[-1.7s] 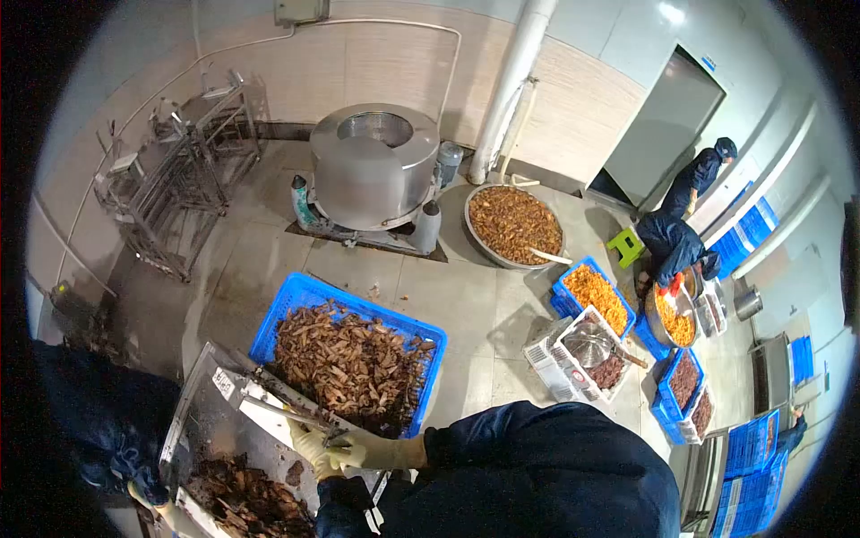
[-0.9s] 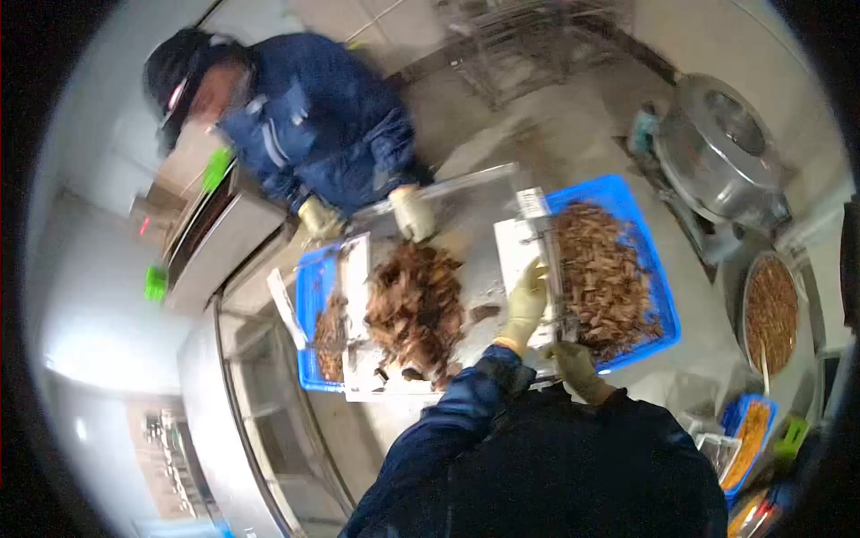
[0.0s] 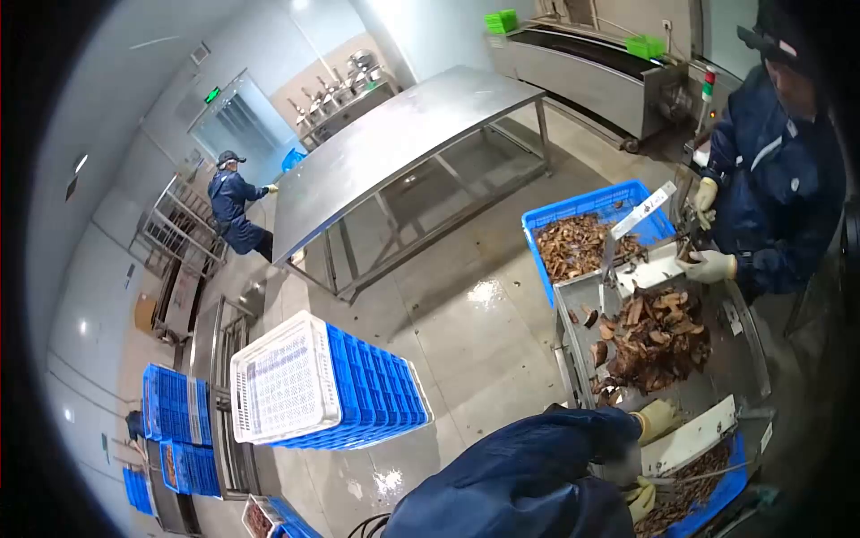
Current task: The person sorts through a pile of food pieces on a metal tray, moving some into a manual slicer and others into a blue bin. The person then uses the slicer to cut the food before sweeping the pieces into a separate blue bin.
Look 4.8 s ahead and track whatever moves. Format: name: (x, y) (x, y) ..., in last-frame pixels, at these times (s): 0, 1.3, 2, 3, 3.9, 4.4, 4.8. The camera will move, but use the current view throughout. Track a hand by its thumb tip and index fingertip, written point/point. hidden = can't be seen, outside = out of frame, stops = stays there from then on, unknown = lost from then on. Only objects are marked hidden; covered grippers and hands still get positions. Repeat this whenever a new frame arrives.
metal slicer lever blade: (679, 477) (699, 471) (700, 470) (697, 469) (692, 469) (687, 470) (686, 476)
left hand: (670, 424)/(673, 419) (687, 455)/(693, 446) (685, 454)/(695, 442) (682, 455)/(694, 446) (685, 453)/(694, 449) (678, 456)/(691, 451) (680, 461)/(696, 450)
right hand: (655, 466)/(646, 465) (683, 491)/(671, 481) (682, 492)/(669, 487) (672, 496)/(671, 486) (662, 494)/(657, 486) (651, 491)/(638, 486) (643, 493)/(641, 485)

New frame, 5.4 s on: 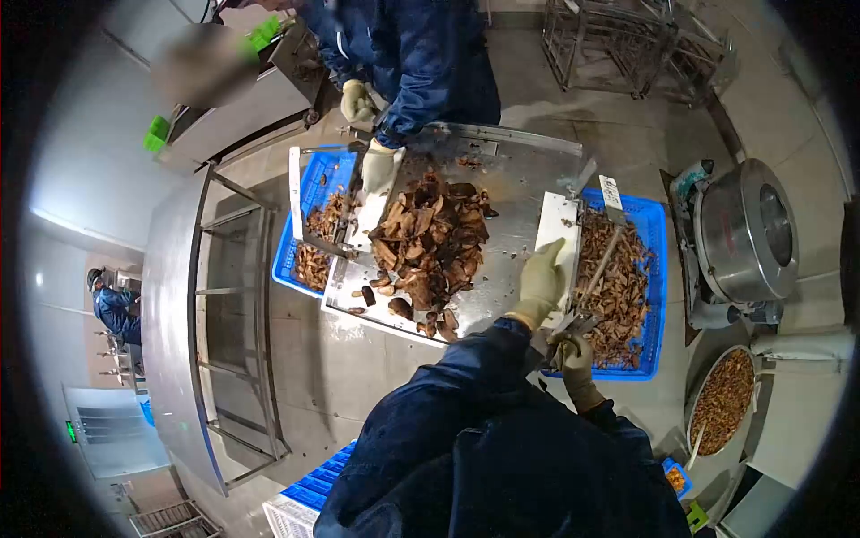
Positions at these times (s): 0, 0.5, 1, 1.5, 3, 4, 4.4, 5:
small brown food piece: hidden (511, 269) (572, 268) (574, 273) (563, 273) stops
left hand: (555, 265)/(563, 240) (521, 276)/(515, 252) (564, 277)/(581, 244) (558, 280)/(552, 248) (551, 277)/(559, 253) (554, 281)/(560, 258) (555, 282)/(564, 260) (562, 286)/(569, 263)
right hand: (567, 340)/(556, 340) (568, 339)/(555, 338) (583, 326)/(565, 324) (589, 316)/(571, 312) (588, 317)/(570, 311) (583, 316)/(565, 322) (583, 320)/(567, 329) (569, 332)/(557, 342)

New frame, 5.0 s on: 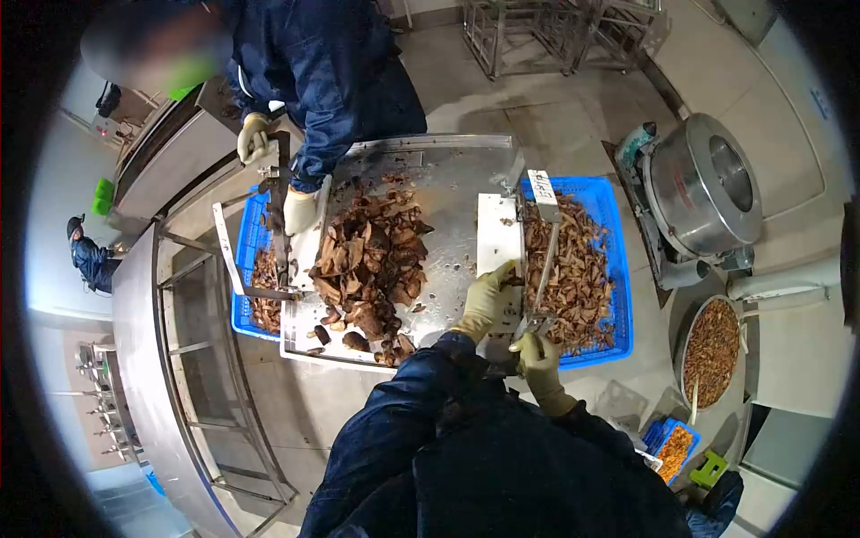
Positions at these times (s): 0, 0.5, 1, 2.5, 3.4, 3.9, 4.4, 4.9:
left hand: (512, 289)/(515, 264) (510, 289)/(514, 264) (514, 287)/(517, 262) (511, 286)/(512, 248) (511, 285)/(516, 250) (512, 285)/(517, 247) (511, 287)/(520, 249) (534, 275)/(544, 238)
right hand: (526, 337)/(516, 350) (533, 334)/(521, 347) (530, 337)/(522, 346) (522, 343)/(513, 355) (527, 344)/(510, 347) (533, 329)/(520, 328) (520, 340)/(513, 347) (521, 340)/(514, 347)

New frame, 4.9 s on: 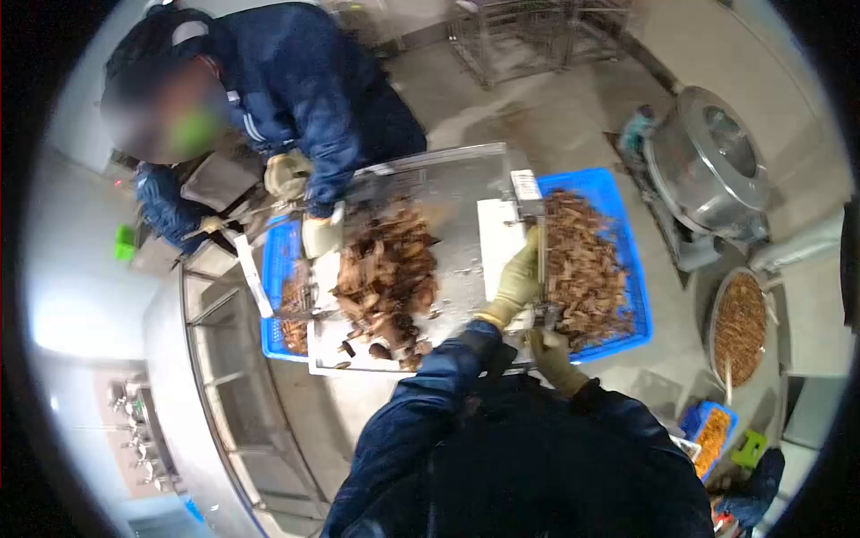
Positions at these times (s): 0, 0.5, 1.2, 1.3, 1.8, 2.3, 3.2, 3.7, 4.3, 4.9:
metal slicer lever blade: (544, 280) (539, 283) (531, 283) (530, 282) (520, 290) (531, 283) (532, 276) (526, 282) stops
dark brown food piece: hidden hidden (492, 265) (509, 266) (523, 262) (527, 263) stops
left hand: (534, 269)/(539, 232) (435, 297)/(427, 285) (493, 277)/(481, 251) (511, 276)/(499, 250) (518, 268)/(518, 254) (522, 274)/(522, 260) stops
right hand: (529, 332)/(525, 340) (527, 334)/(526, 341) (532, 331)/(525, 336) (535, 328)/(526, 336) (548, 303)/(532, 322) (544, 307)/(532, 324) (540, 326)/(530, 339) (544, 313)/(531, 328) (547, 310)/(533, 310) (548, 304)/(532, 326)

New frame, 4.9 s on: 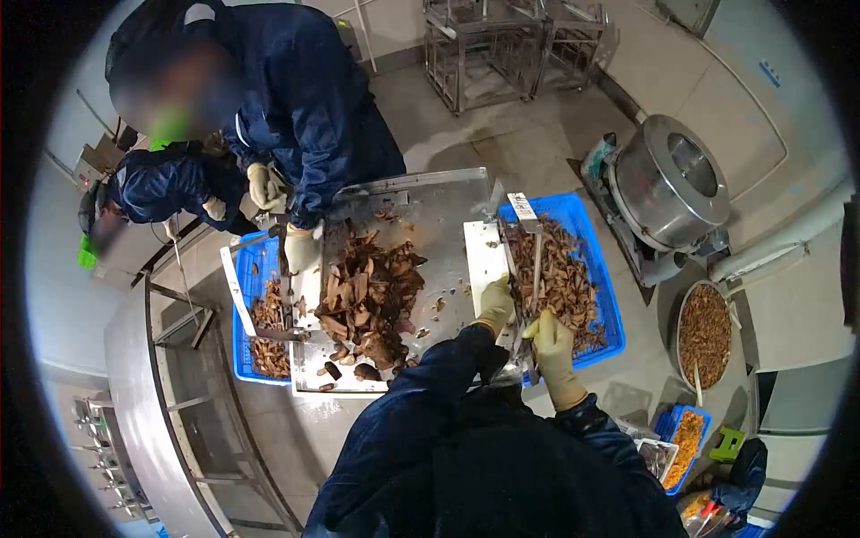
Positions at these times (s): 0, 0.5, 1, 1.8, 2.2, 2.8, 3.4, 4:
oblong brown food piece: hidden hidden hidden hidden (496, 267) (501, 284) stops
left hand: (505, 290)/(505, 282) (503, 295)/(501, 265) (508, 279)/(505, 250) (416, 281)/(416, 282) (482, 268)/(469, 238) (502, 290)/(487, 279) (504, 288)/(502, 289) (504, 292)/(495, 290)
right hand: (546, 314)/(530, 336) (530, 335)/(523, 351) (531, 335)/(526, 351) (531, 336)/(523, 349) (531, 336)/(522, 351) (531, 333)/(521, 347) (544, 305)/(529, 318) (543, 304)/(529, 316)

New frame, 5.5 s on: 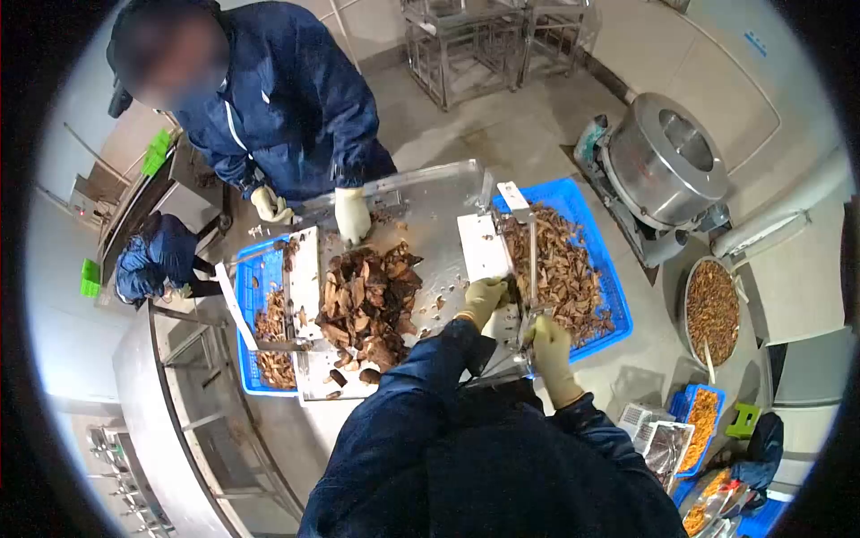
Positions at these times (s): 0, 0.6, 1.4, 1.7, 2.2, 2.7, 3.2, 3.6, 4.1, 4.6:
left hand: (506, 282)/(506, 285) (508, 282)/(507, 287) (507, 286)/(505, 288) (508, 286)/(506, 285) (509, 289)/(507, 291) (508, 285)/(505, 274) stops

